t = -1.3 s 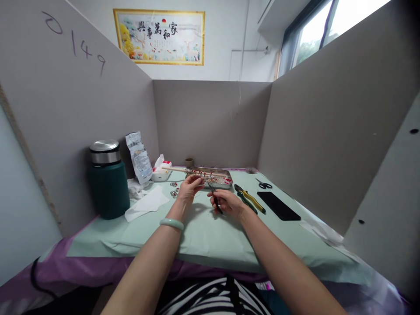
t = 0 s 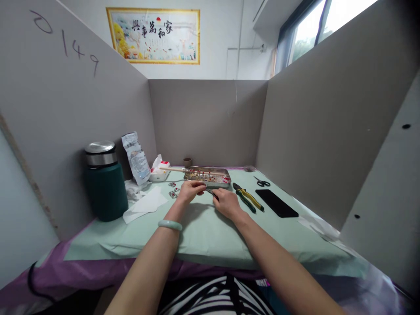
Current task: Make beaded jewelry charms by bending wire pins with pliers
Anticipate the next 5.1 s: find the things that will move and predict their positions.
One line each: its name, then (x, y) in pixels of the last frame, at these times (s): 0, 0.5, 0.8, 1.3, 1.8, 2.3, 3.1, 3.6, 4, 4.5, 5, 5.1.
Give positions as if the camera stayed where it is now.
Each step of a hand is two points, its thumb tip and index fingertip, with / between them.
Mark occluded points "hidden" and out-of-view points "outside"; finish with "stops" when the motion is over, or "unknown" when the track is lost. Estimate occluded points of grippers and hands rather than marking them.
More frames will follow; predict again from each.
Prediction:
left hand: (207, 186)/(206, 184) (204, 181)/(202, 182) (202, 180)/(200, 180) (204, 182)/(204, 182) (204, 181)/(205, 185) (207, 186)/(204, 191) (206, 184)/(203, 189) (204, 183)/(202, 183) (205, 183)/(205, 184) (207, 184)/(206, 189) stops

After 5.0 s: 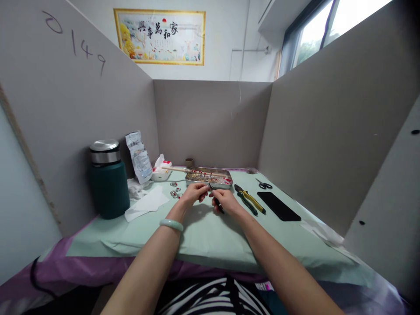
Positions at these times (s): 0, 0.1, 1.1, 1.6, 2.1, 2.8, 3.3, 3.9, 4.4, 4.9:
small black-handled pliers: (216, 199) (215, 199) (213, 195) (213, 195) (213, 194) (212, 194) (215, 193) (213, 191) (214, 192) (218, 194)
left hand: (211, 187)/(209, 193) (211, 187)/(208, 193) (208, 190)/(205, 193) (208, 190)/(207, 191) (208, 190)/(205, 190) (207, 189)/(209, 184) (205, 188)/(206, 185) (207, 190)/(207, 190) (208, 187)/(208, 190) (211, 185)/(210, 183)

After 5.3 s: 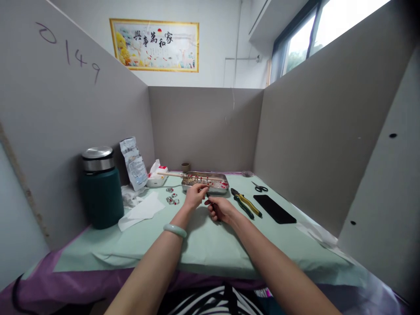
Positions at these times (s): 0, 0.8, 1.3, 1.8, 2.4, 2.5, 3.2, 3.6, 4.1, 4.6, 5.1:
small black-handled pliers: (211, 204) (213, 203) (211, 194) (210, 195) (211, 199) (212, 199) (210, 204) (212, 203) (215, 203) (215, 201) (211, 204)
left hand: (208, 187)/(209, 188) (207, 188)/(207, 189) (205, 188)/(204, 191) (202, 191)/(198, 194) (202, 193)/(198, 196) (202, 190)/(200, 193) (203, 192)/(201, 189) (205, 191)/(203, 190) (206, 191)/(205, 191) (205, 189)/(205, 194) (205, 189)/(200, 195)

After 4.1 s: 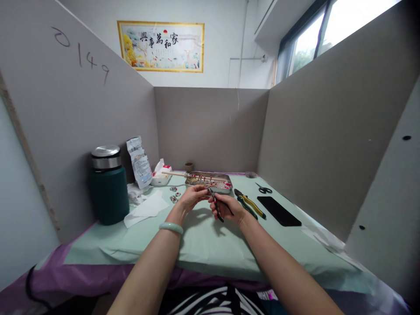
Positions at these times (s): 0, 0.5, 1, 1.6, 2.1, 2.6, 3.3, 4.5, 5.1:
small black-handled pliers: (219, 203) (219, 201) (214, 204) (211, 195) (210, 194) (213, 203) (212, 206) (210, 209) (209, 210)
right hand: (215, 195)/(211, 200) (216, 194)/(212, 199) (212, 196)/(210, 203) (210, 197)/(210, 205) (209, 198)/(211, 202) (209, 199)/(209, 204) (210, 201)/(208, 206) stops

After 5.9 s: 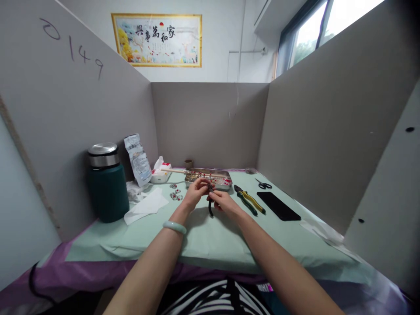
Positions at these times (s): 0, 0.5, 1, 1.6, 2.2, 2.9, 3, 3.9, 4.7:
left hand: (211, 186)/(209, 183) (215, 188)/(218, 194) (214, 186)/(218, 195) (214, 188)/(213, 190) (213, 189)/(213, 183) (211, 186)/(209, 179) (212, 187)/(210, 180) stops
right hand: (209, 193)/(208, 200) (211, 189)/(215, 198) (216, 192)/(221, 198) (211, 196)/(211, 204) (208, 194)/(206, 199) (211, 195)/(210, 201) stops

